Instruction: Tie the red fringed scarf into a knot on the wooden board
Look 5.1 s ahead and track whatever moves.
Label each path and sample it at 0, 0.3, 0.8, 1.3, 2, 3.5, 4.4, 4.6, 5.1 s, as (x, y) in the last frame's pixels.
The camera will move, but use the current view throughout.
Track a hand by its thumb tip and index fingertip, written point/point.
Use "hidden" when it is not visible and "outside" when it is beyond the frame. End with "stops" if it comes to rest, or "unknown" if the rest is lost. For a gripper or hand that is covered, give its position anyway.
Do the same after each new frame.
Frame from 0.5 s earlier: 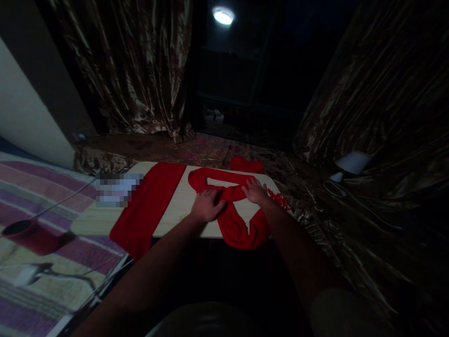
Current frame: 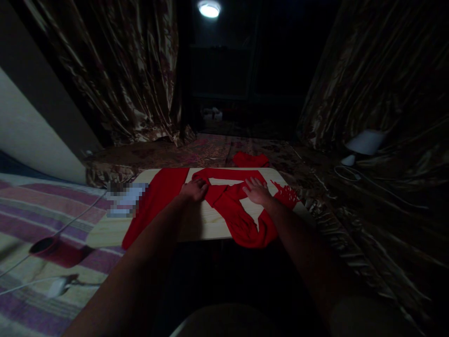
red fringed scarf: (226, 196) (228, 197) (229, 196) (234, 196) (234, 200) stops
left hand: (208, 184)/(207, 182) (210, 184)/(208, 180) (212, 183)/(205, 182) (227, 216)/(227, 201) (226, 221)/(225, 204) (224, 219)/(225, 203) (224, 218)/(225, 203) (223, 216)/(226, 203) (223, 214)/(226, 193)
right hand: (243, 187)/(247, 179) (243, 187)/(246, 179) (243, 188)/(245, 179) (282, 189)/(283, 195) (282, 194)/(286, 204) (282, 195)/(287, 204) (282, 195)/(286, 204) (281, 196)/(283, 204) (270, 238)/(258, 215)

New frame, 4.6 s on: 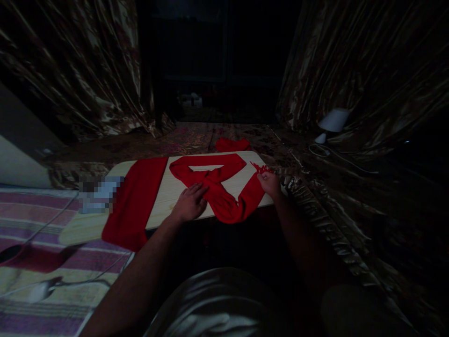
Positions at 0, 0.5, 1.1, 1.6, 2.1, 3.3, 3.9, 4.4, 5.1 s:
red fringed scarf: (215, 183) (216, 181) (218, 177) (217, 179) (216, 178) (215, 174) (218, 173) (228, 168) (216, 168)
left hand: (204, 199)/(207, 187) (205, 197)/(206, 177) (203, 188)/(207, 178) (209, 189)/(209, 177) (206, 193)/(210, 177) (203, 181)/(203, 181) (203, 182)/(208, 178) (230, 181)/(232, 172) (227, 192)/(234, 183)
right hand: (258, 174)/(261, 181) (248, 212)/(237, 193) (264, 169)/(260, 167) (258, 191)/(251, 179) (248, 179)/(245, 173) (249, 174)/(245, 169) (228, 174)/(228, 165) (255, 162)/(257, 161) (250, 130)/(253, 122)

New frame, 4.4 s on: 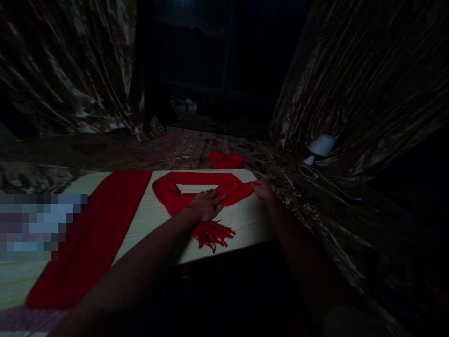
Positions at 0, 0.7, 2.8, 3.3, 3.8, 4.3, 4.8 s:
red fringed scarf: (221, 189) (208, 188) (206, 207) (207, 208) (202, 209) stops
left hand: (223, 207)/(225, 195) (220, 223)/(228, 210) (185, 212)/(192, 200) (168, 201)/(169, 198) (147, 198)/(143, 190) (162, 202)/(162, 197) (167, 202)/(167, 204)
right hand: (251, 184)/(252, 182) (248, 149)/(251, 141) (229, 176)/(229, 170) (251, 190)/(249, 191) stops

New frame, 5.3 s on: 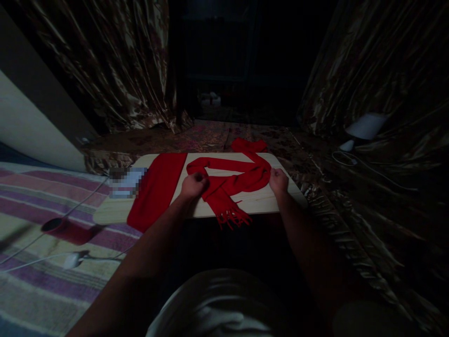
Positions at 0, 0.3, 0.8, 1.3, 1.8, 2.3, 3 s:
red fringed scarf: (228, 184) (228, 184) (227, 185) (228, 186) (222, 180) (226, 176) (234, 162)
left hand: (206, 180)/(204, 180) (207, 181)/(206, 177) (203, 183)/(206, 177) (201, 182)/(207, 178) (200, 181)/(207, 177) (200, 181)/(209, 175) (194, 174)/(196, 172)
right hand: (273, 169)/(270, 173) (273, 169)/(270, 173) (272, 170)/(270, 173) (256, 173)/(253, 171) (216, 185)/(215, 177) (214, 182)/(209, 177) unknown

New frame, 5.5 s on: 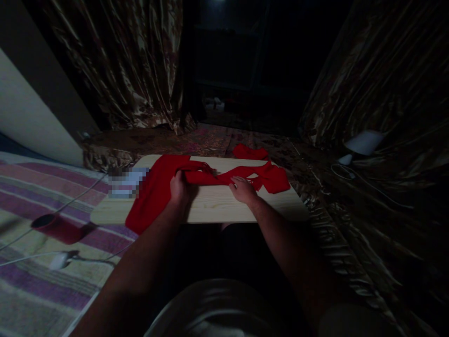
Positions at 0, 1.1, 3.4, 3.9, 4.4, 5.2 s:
red fringed scarf: (230, 177) (224, 179) (222, 182) (221, 182) (227, 185) (225, 178)
left hand: (182, 170)/(187, 168) (164, 169)/(178, 164) (153, 172)/(152, 169) unknown
right hand: (231, 185)/(230, 178) (233, 184)/(232, 179) (240, 178)/(240, 179) (239, 184)/(237, 180) (241, 182)/(238, 180) (231, 181)/(225, 173)

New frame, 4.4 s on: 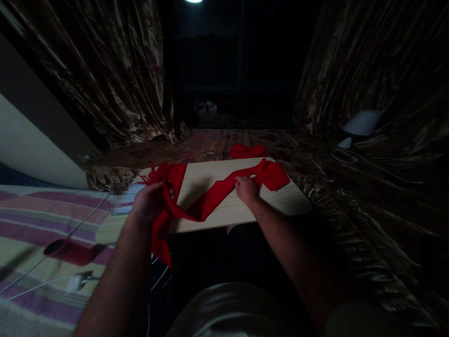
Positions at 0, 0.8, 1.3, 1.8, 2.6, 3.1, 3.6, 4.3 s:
red fringed scarf: (223, 188) (221, 181) (221, 173) (216, 166) (200, 154) (202, 150) (212, 152) (214, 155)
left hand: (173, 185)/(175, 186) (218, 171)/(217, 179) (218, 167)/(222, 172) (181, 148)/(199, 152) (151, 140)/(171, 133) (153, 146)/(171, 136) (151, 151)/(169, 142) (152, 155)/(168, 149)
right hand: (238, 182)/(235, 181) (227, 184)/(220, 176) (232, 182)/(227, 172) (252, 170)/(252, 167) (241, 178)/(240, 178) (267, 166)/(266, 164) (280, 156)/(279, 157) (280, 154)/(285, 153)

